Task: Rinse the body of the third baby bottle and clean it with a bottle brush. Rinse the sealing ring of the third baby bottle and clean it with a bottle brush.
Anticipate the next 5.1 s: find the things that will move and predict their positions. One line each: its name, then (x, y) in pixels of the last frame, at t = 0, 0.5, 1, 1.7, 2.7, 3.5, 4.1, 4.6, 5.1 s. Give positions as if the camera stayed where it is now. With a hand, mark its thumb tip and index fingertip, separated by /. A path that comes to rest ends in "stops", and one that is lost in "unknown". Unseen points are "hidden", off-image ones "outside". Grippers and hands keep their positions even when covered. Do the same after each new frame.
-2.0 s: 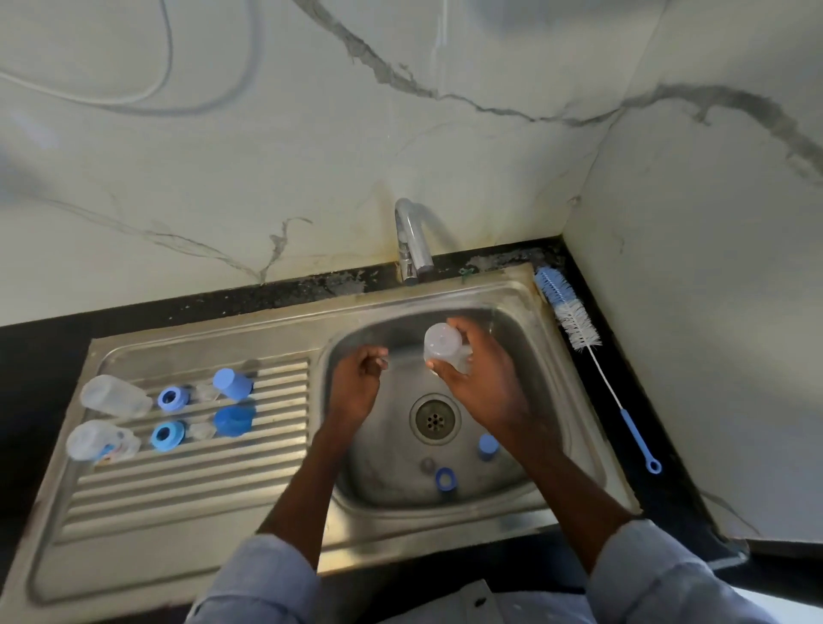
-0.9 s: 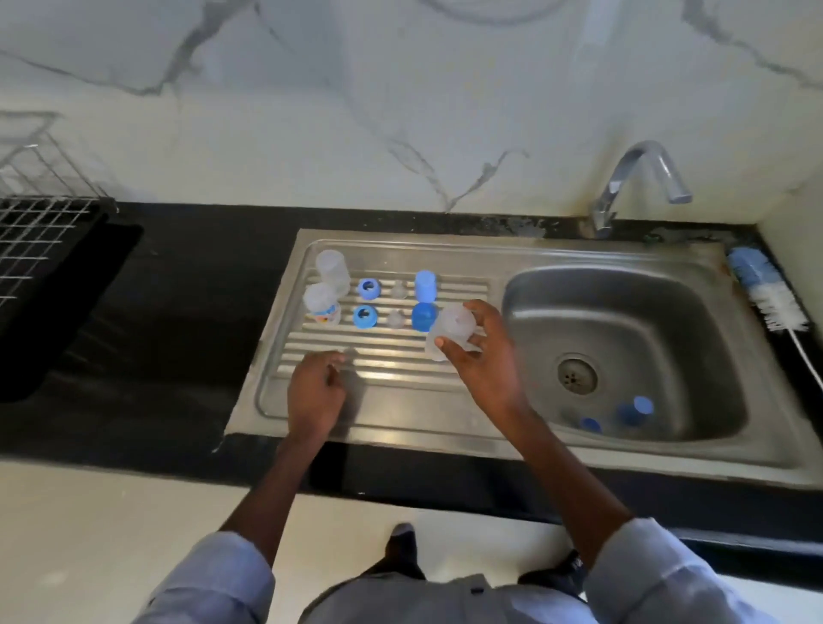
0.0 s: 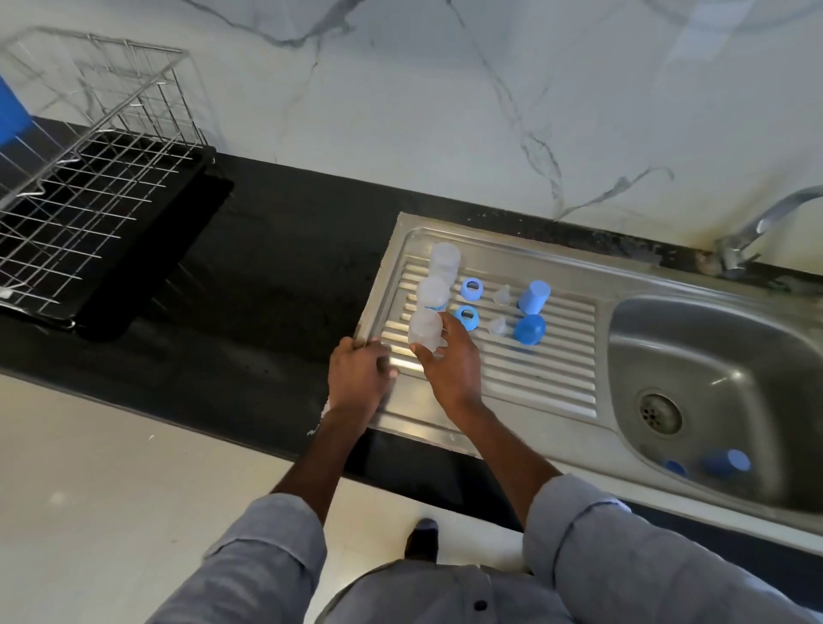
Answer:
light blue bottle sealing ring: (673, 467) (673, 467) hidden hidden (769, 347) (772, 299) (786, 291) (789, 289) (807, 304)
left hand: (391, 368)/(390, 356) (426, 373)/(433, 365) (639, 398)/(657, 387) (641, 418)/(636, 406) (711, 333)/(711, 329) (708, 267)/(714, 271) (715, 260)/(720, 267) (712, 263)/(720, 267) (727, 262)/(733, 263)
right hand: (412, 345)/(436, 314) (496, 345)/(499, 329) (709, 396)/(704, 387) (676, 471)/(680, 450) (766, 360)/(774, 341) (767, 304)/(780, 290) (782, 297)/(794, 285) (785, 297)/(798, 284) (794, 308)/(817, 294)

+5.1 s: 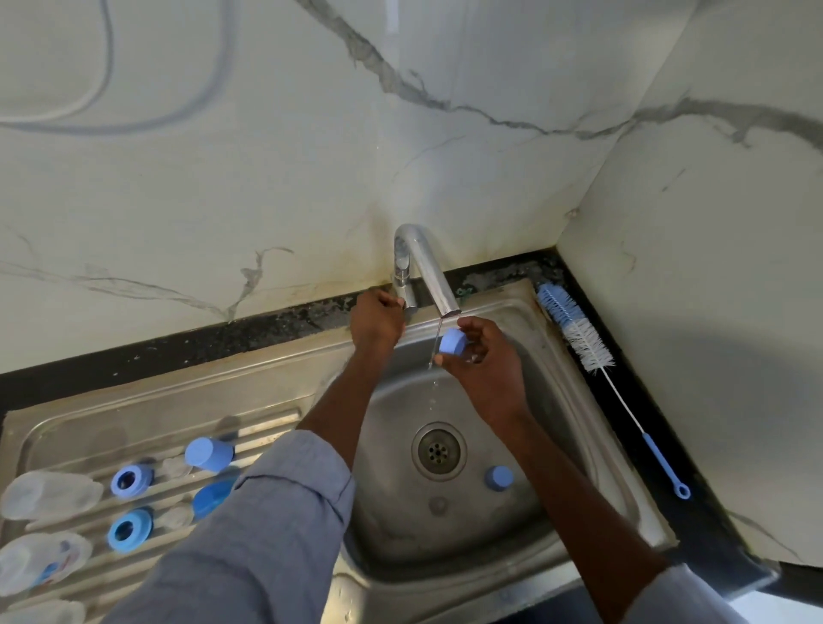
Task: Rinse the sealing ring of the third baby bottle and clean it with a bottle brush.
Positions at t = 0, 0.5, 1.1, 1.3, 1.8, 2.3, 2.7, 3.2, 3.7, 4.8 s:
light blue bottle sealing ring: (453, 342) (467, 383) (492, 412) (505, 409) (506, 398) (390, 394) (359, 395) (351, 384) (348, 395) (321, 393)
blue and white bottle brush: (604, 373) (604, 373) (604, 373) (604, 373) (601, 371) (504, 404) (467, 420) (462, 413) (463, 418) (448, 425)
left hand: (394, 307)/(399, 306) (394, 351)/(396, 323) (492, 399)/(487, 401) (511, 406)/(509, 400) (505, 399)/(504, 393) (385, 381)/(400, 395) (360, 399)/(364, 391) (344, 389)/(359, 386) (347, 398)/(354, 397) (320, 398)/(325, 389)
right hand: (439, 358)/(455, 330) (456, 396)/(475, 366) (486, 430)/(497, 375) (516, 426)/(519, 371) (622, 407)/(626, 396) (550, 427)/(540, 414) (503, 440)/(492, 423) (497, 438)/(486, 428) (501, 442)/(489, 431) (482, 453)/(469, 443)

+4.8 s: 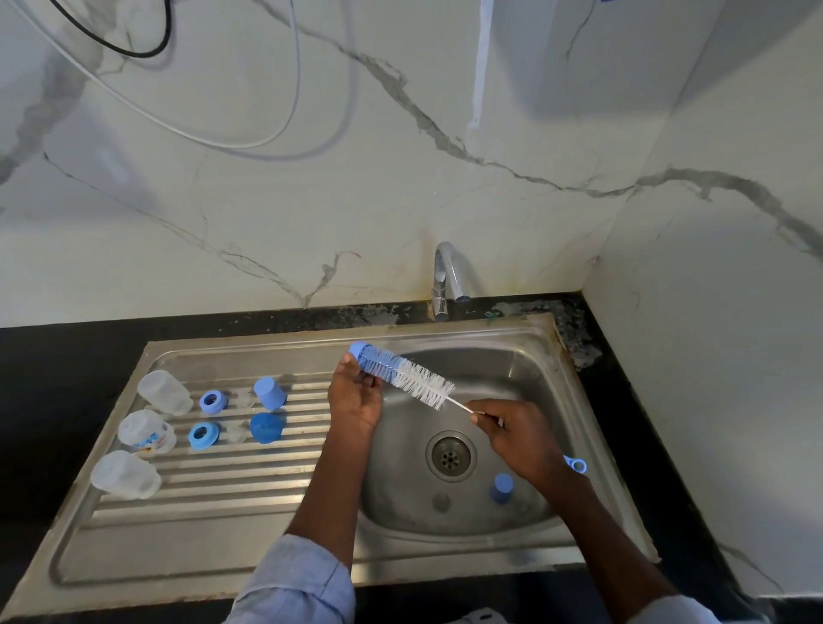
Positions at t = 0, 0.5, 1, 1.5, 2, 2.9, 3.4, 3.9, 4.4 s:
light blue bottle sealing ring: (359, 352) (377, 364) (381, 362) (389, 367) (390, 346) (393, 354) (396, 364) (398, 348) (387, 357)
blue and white bottle brush: (453, 401) (458, 392) (446, 395) (445, 384) (435, 384) (436, 372) (446, 370) (432, 400) (437, 375)
left hand: (357, 354)/(363, 352) (365, 361)/(367, 355) (387, 363)/(383, 354) (386, 370)/(389, 368) (392, 358)/(392, 357) (391, 362)/(395, 359) (393, 373)/(393, 362) (389, 360)/(387, 354) (387, 361)/(381, 354)
right hand: (474, 420)/(465, 410) (487, 416)/(468, 396) (477, 416)/(455, 393) (475, 400)/(457, 384) (460, 416)/(442, 406) (461, 397)/(441, 378) (478, 395)/(460, 385) (457, 426)/(437, 418) (466, 400)/(445, 388)

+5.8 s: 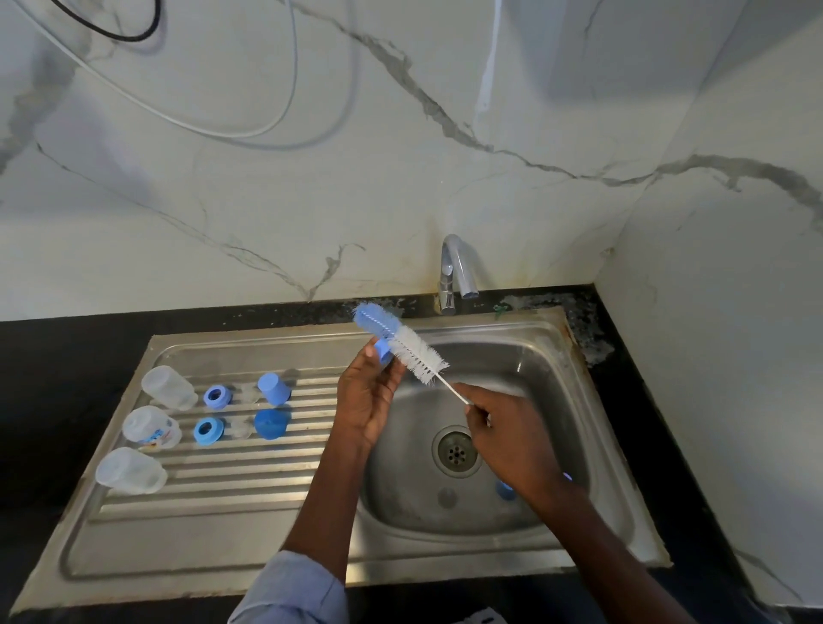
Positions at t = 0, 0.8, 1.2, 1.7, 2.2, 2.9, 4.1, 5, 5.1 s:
light blue bottle sealing ring: (382, 349) (383, 364) (460, 379) (527, 391) (505, 373) (465, 325) (458, 319) (462, 312) (452, 308)
blue and white bottle brush: (441, 378) (430, 399) (558, 406) (630, 395) stops
left hand: (377, 351)/(382, 341) (378, 357)/(391, 351) (455, 381)/(459, 377) (518, 392)/(524, 391) (493, 374)/(495, 373) (443, 295)/(438, 301) (433, 298)/(439, 323) stops
right hand: (472, 409)/(447, 377) (466, 430)/(442, 396) (588, 448)/(573, 429) (642, 434)/(649, 420) (517, 375)/(516, 357) (477, 326)/(463, 325) (469, 321)/(448, 320) (455, 323)/(457, 312) (450, 323)/(450, 312)

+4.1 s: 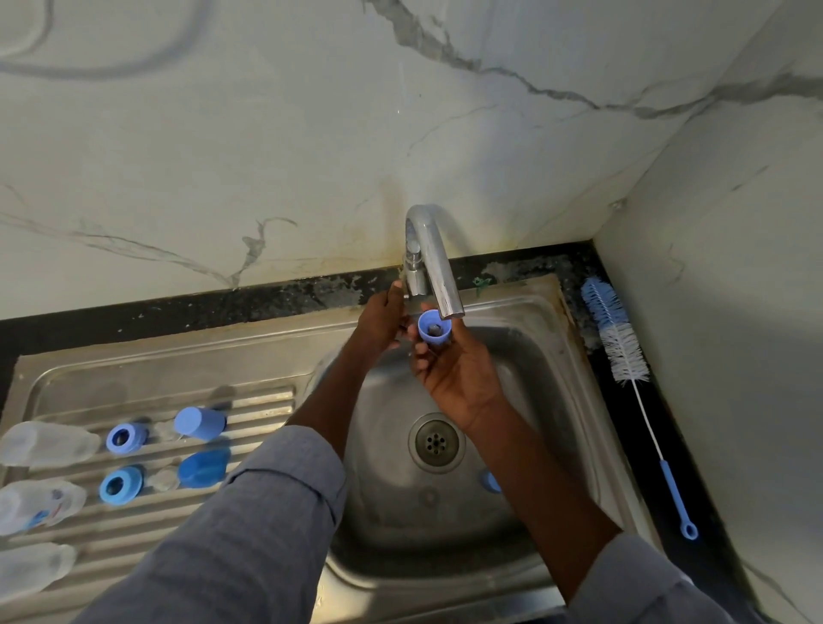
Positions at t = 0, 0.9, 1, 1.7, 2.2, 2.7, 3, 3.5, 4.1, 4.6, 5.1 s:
light blue bottle sealing ring: (435, 327) (441, 326) (427, 322) (440, 323) (460, 361) (465, 392) (427, 417) (267, 539) (111, 553) stops
left hand: (398, 282)/(408, 315) (400, 282)/(411, 314) (399, 281)/(411, 313) (398, 280)/(407, 312) (416, 288)/(410, 297) (389, 385)/(398, 384) (335, 486)/(344, 469) outside/(143, 582) outside/(75, 607) outside/(69, 621) (302, 527)/(320, 498)
right hand: (448, 324)/(421, 323) (431, 334)/(433, 323) (425, 336)/(424, 326) (451, 318)/(421, 327) (454, 375)/(463, 346) (453, 416)/(468, 391) (428, 444)/(442, 435) (260, 569)/(245, 557) (106, 580)/(99, 557) (113, 571)/(127, 538) (374, 503)/(364, 494)

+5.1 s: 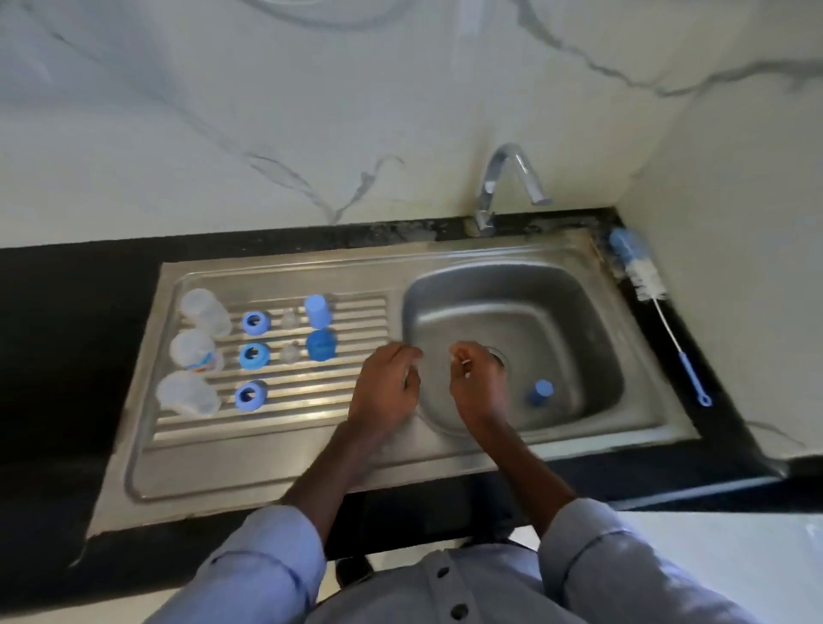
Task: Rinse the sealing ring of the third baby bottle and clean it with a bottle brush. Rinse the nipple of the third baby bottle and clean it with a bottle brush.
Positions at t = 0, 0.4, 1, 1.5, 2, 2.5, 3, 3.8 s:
clear silicone bottle nipple: hidden hidden hidden (512, 283) (511, 248) (507, 236) (507, 232) (541, 288)
left hand: (411, 373)/(422, 356) (442, 385)/(444, 372) (442, 382)/(440, 376) (462, 292)/(466, 287) (474, 229)/(475, 231) (470, 229)/(477, 233) (476, 230)/(475, 231) (486, 304)/(494, 298)
right hand: (465, 361)/(457, 353) (480, 397)/(484, 382) (487, 379)/(481, 371) (512, 284)/(514, 269) (509, 249)/(514, 234) (508, 235)/(508, 228) (515, 232)/(519, 225) (540, 283)/(545, 281)

